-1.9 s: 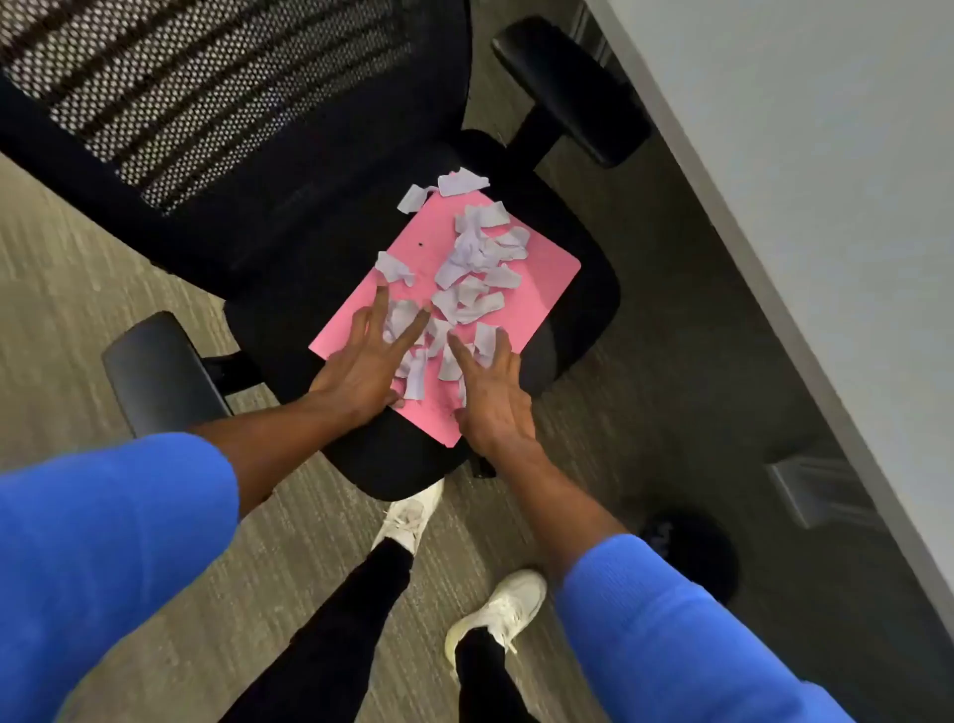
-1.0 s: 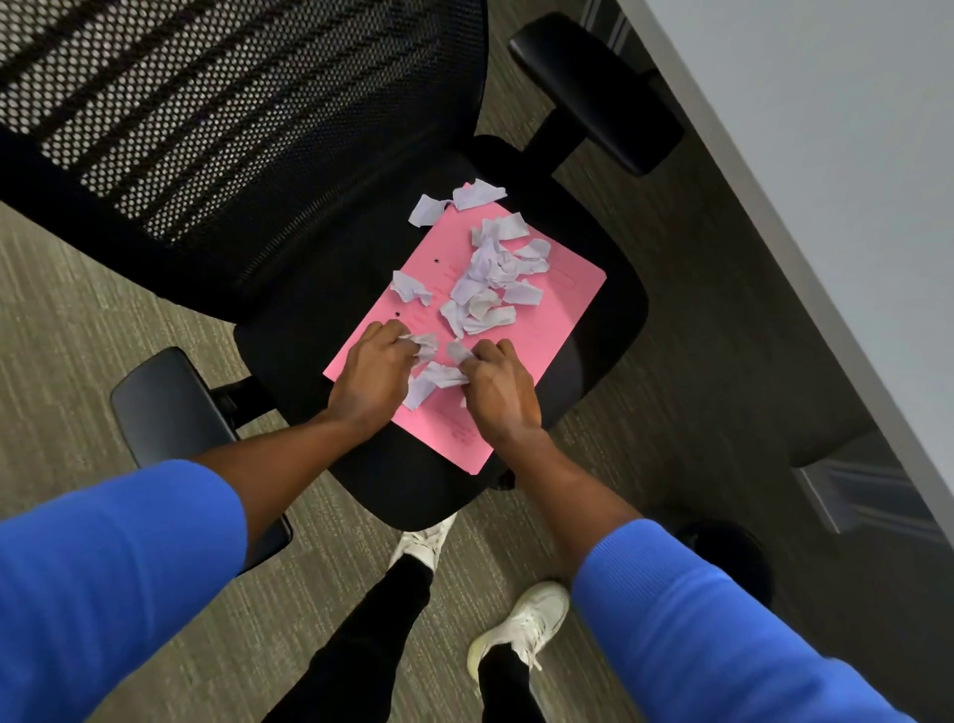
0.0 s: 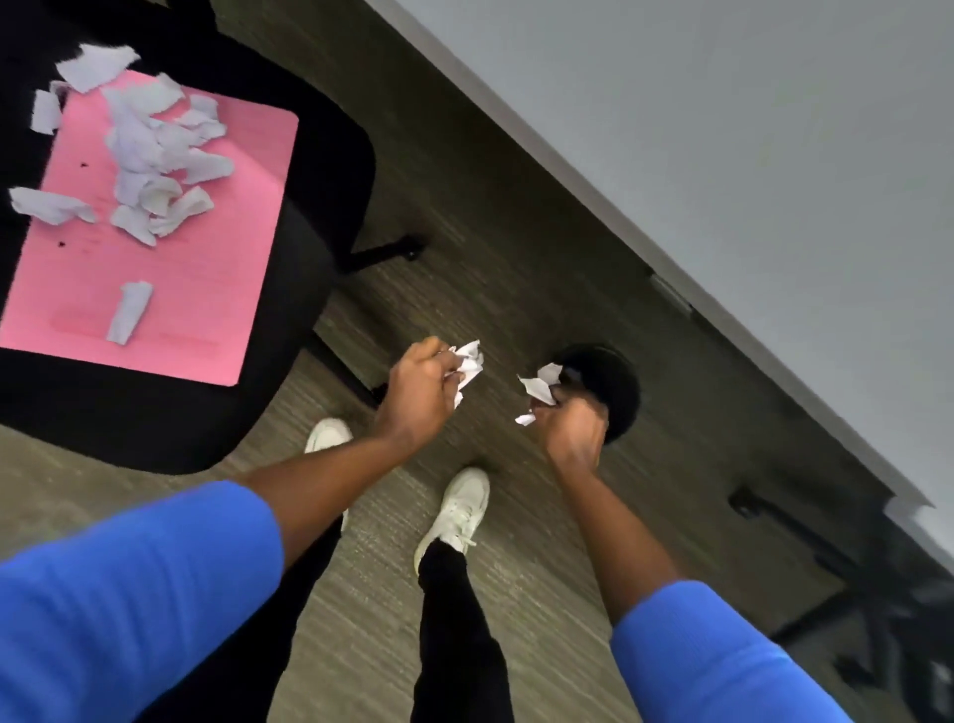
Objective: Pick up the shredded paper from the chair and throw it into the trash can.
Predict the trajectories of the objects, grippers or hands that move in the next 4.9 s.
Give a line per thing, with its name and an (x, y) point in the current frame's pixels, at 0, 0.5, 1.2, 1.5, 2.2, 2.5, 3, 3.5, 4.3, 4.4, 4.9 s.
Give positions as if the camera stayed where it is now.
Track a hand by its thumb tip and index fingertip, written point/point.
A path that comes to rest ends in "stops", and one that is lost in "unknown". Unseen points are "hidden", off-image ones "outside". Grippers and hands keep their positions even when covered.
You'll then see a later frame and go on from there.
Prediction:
handful of white paper scraps: (467, 365) (568, 399) (575, 389) (582, 391) hidden hidden hidden hidden hidden hidden hidden
handful of white paper scraps: (540, 389) (611, 408) (601, 396) (590, 410) hidden hidden hidden hidden hidden hidden hidden
handful of white paper scraps: (51, 206) (51, 206) (51, 206) (51, 206) (51, 206) (51, 206) (51, 206) (96, 225) (135, 277) (150, 286) (296, 343)
handful of white paper scraps: (158, 201) (158, 201) (158, 201) (158, 201) (158, 201) (158, 201) (158, 201) (134, 194) (183, 226) (198, 235) (370, 324)
left hand: (454, 378)/(458, 371) (558, 395)/(558, 390) (594, 406)/(589, 402) (580, 426)/(568, 424) (400, 381)/(392, 366) (221, 341)/(135, 317) (154, 268)/(15, 198) (126, 247)/(111, 221) (128, 292)/(128, 276) (143, 299)/(143, 285) (291, 361)/(296, 344)
right hand: (537, 399)/(538, 401) (607, 416)/(614, 417) (612, 412)/(613, 403) (608, 417)/(609, 408) (493, 370)/(505, 333) (351, 308)/(376, 255) (170, 265)/(144, 145) (136, 236)/(129, 197) (211, 233)/(199, 222) (231, 247)/(217, 233) (393, 346)/(379, 326)

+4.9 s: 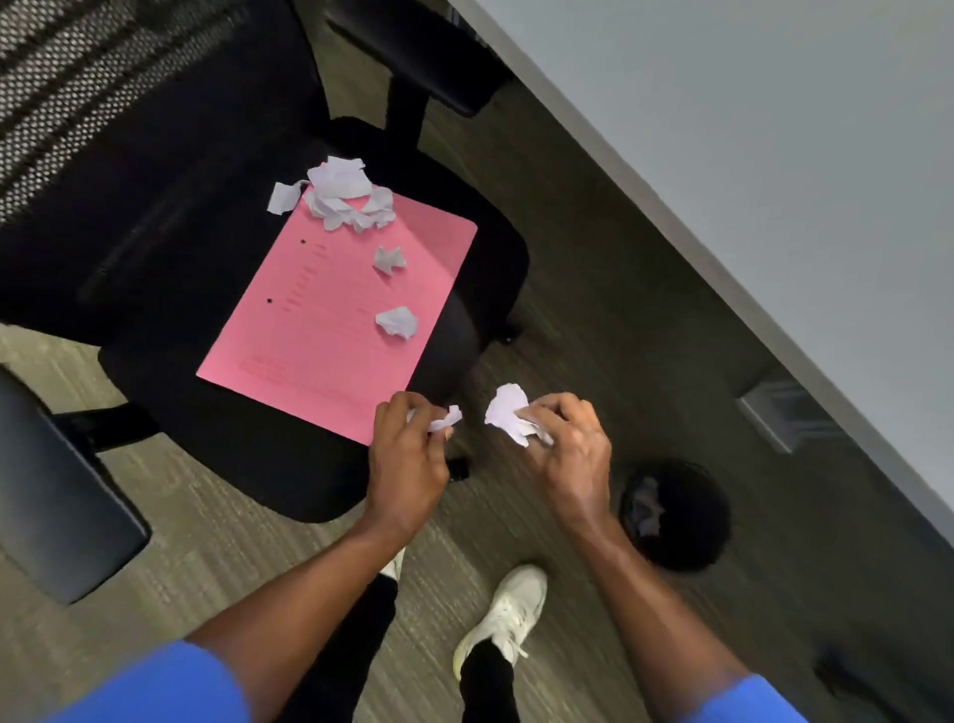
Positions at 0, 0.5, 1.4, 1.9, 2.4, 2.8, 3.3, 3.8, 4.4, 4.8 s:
handful of white paper scraps: (444, 419) (611, 506) (676, 520) hidden hidden hidden hidden hidden hidden hidden
handful of white paper scraps: (513, 413) (666, 537) (694, 530) hidden hidden hidden hidden hidden hidden hidden
handful of white paper scraps: (337, 180) (337, 180) (337, 180) (337, 180) (337, 180) (337, 180) (337, 180) (336, 179) (310, 188) (368, 223)
handful of white paper scraps: (370, 212) (370, 212) (370, 212) (370, 212) (370, 212) (370, 212) (370, 212) (374, 213) (370, 247) (424, 300)
left hand: (436, 435)/(446, 420) (603, 515)/(606, 510) (684, 541)/(674, 519) (652, 549)/(650, 533) (579, 480)/(576, 468) (453, 365)/(460, 362) (343, 238)/(283, 171) (343, 223)/(354, 173) (295, 192)/(301, 177) (346, 227)/(359, 211)
right hand: (534, 439)/(525, 418) (671, 549)/(673, 540) (714, 542)/(720, 534) (710, 540)/(716, 532) (641, 484)/(651, 465) (518, 386)/(550, 355) (374, 331)/(391, 242) (367, 261)/(353, 193) (366, 246)/(369, 237) (414, 299)/(416, 288)

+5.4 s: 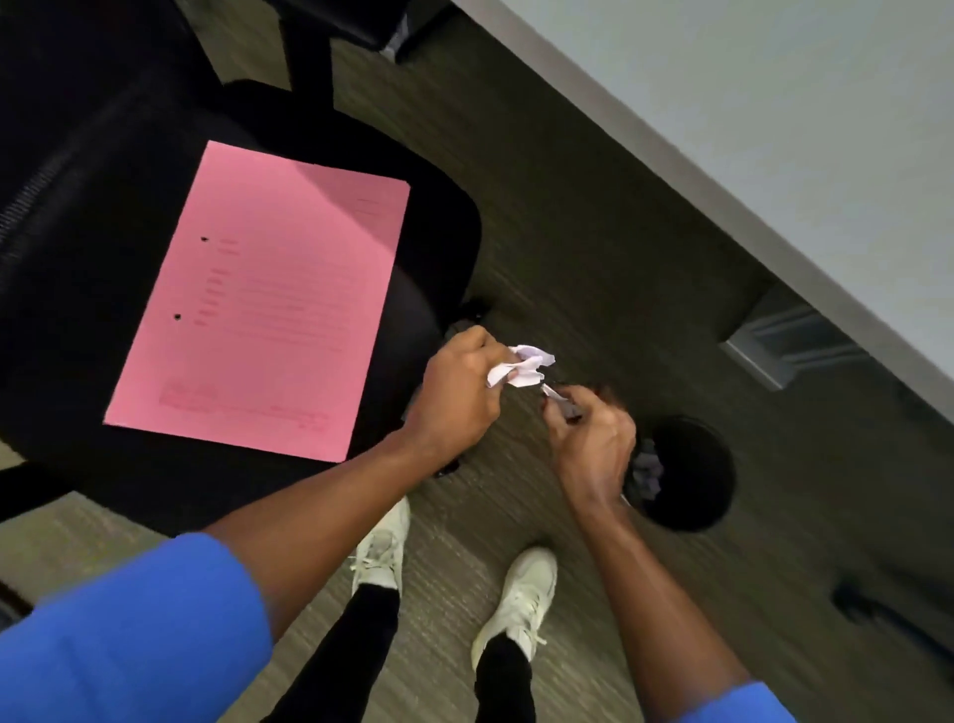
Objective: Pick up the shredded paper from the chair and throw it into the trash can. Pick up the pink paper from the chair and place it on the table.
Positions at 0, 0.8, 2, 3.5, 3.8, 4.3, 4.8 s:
handful of white paper scraps: (520, 367) (675, 466) hidden hidden hidden hidden hidden
handful of white paper scraps: (560, 401) (722, 494) hidden hidden hidden hidden hidden
pink paper folder: (265, 301) (265, 301) hidden (296, 313) (295, 314) (281, 364) (394, 388)
left hand: (501, 374)/(522, 357) (672, 472)/(668, 463) (695, 500)/(689, 480) (169, 341)/(121, 330) (167, 353)/(119, 346) (122, 467)/(93, 445) (179, 598)/(122, 552)
right hand: (553, 402)/(555, 394) (716, 485)/(722, 482) (722, 505)/(730, 487) (355, 396)/(389, 366) (336, 398)/(373, 371) (386, 466)/(397, 408) (574, 606)/(607, 518)

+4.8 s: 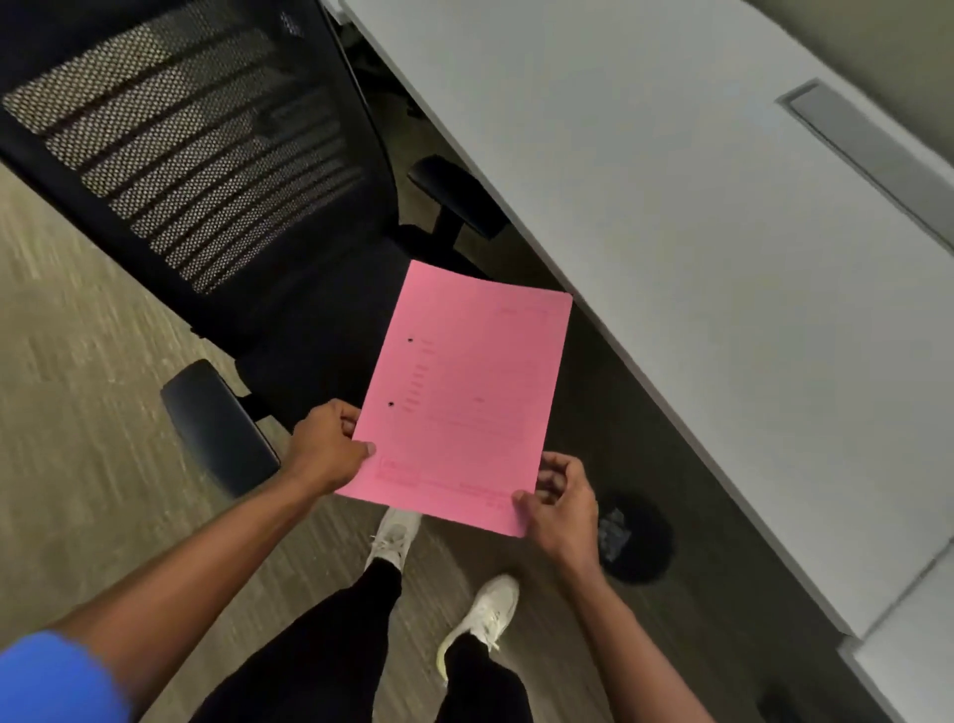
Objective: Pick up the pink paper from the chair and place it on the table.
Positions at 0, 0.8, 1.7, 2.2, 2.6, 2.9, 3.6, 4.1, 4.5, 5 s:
pink paper folder: (462, 397) (646, 341) (691, 168) (730, 114) (732, 80) (731, 73) (739, 62) stops
left hand: (374, 445)/(363, 421) (523, 384)/(520, 328) (577, 182)/(585, 135) (637, 108)/(658, 75) (652, 69)/(674, 48) (657, 53)/(670, 38) (694, 65)/(675, 43) (699, 56)/(678, 20) (690, 93)/(693, 82) (591, 171)/(593, 179)
right hand: (518, 491)/(539, 460) (719, 459)/(745, 436) (730, 265)/(761, 239) (755, 189)/(778, 170) (750, 146)/(769, 131) (741, 129)/(760, 119) (740, 105)/(764, 105) (754, 105)/(772, 111) (742, 144)/(759, 141) (699, 236)/(701, 236)

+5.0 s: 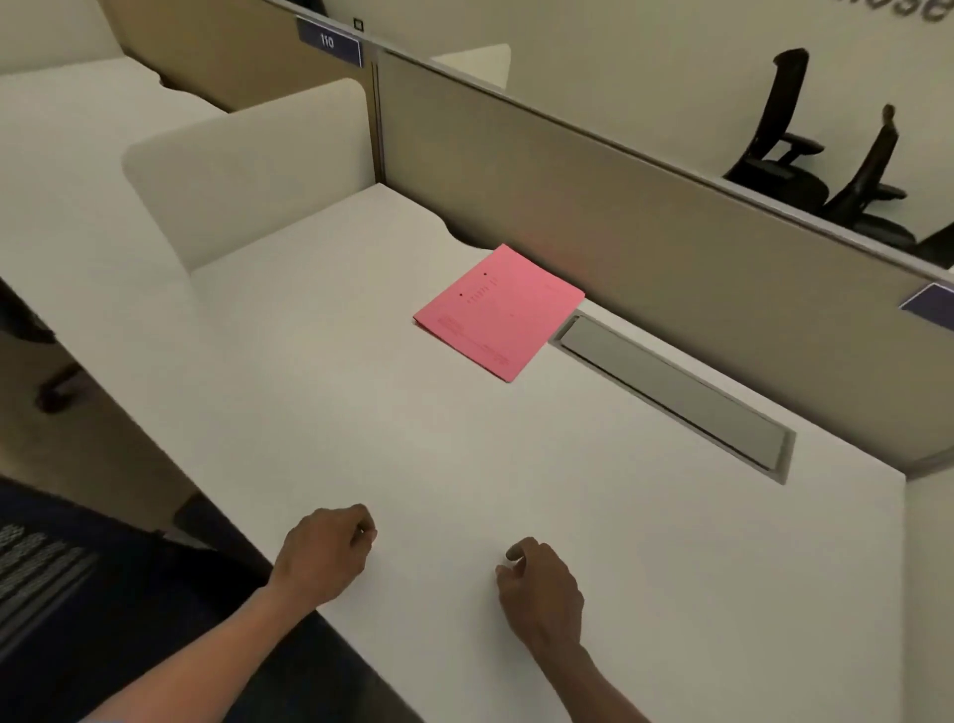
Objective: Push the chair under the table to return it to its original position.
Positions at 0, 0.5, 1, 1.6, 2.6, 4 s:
black mesh office chair: (127, 611) (127, 611) (127, 611) (127, 611) outside outside
left hand: (364, 528)/(369, 535) outside outside outside outside unknown
right hand: (505, 564)/(509, 557) outside outside outside outside outside

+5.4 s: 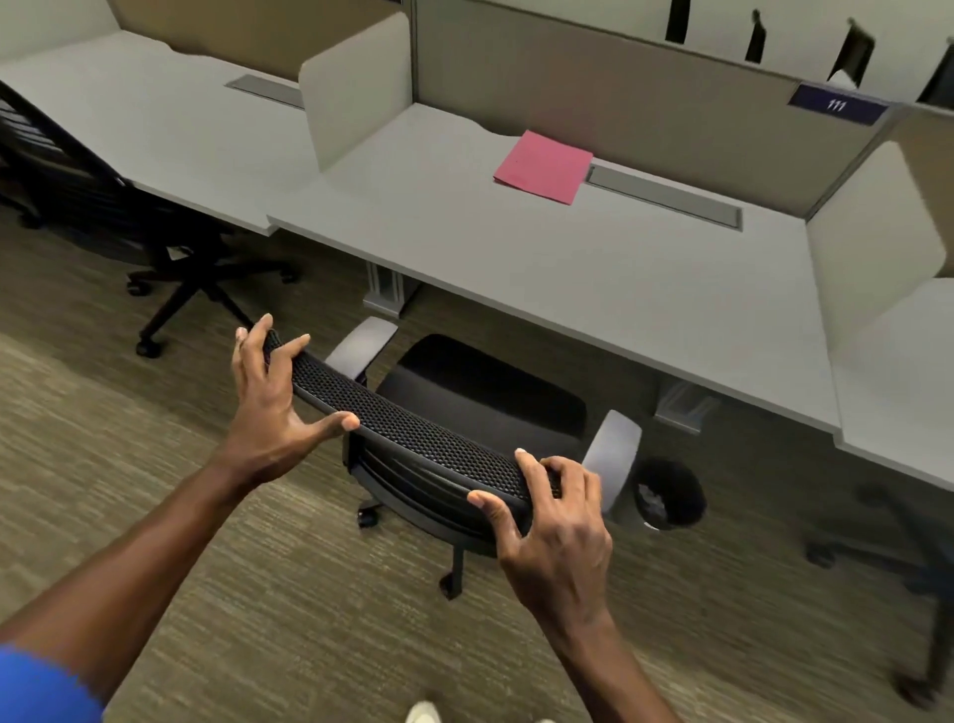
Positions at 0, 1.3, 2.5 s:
black mesh office chair: (455, 440) (539, 347) (563, 319)
left hand: (357, 415)/(313, 342) (492, 314)/(437, 270) (529, 275)/(473, 238)
right hand: (482, 490)/(526, 455) (602, 354)/(617, 336) (631, 306)/(641, 297)

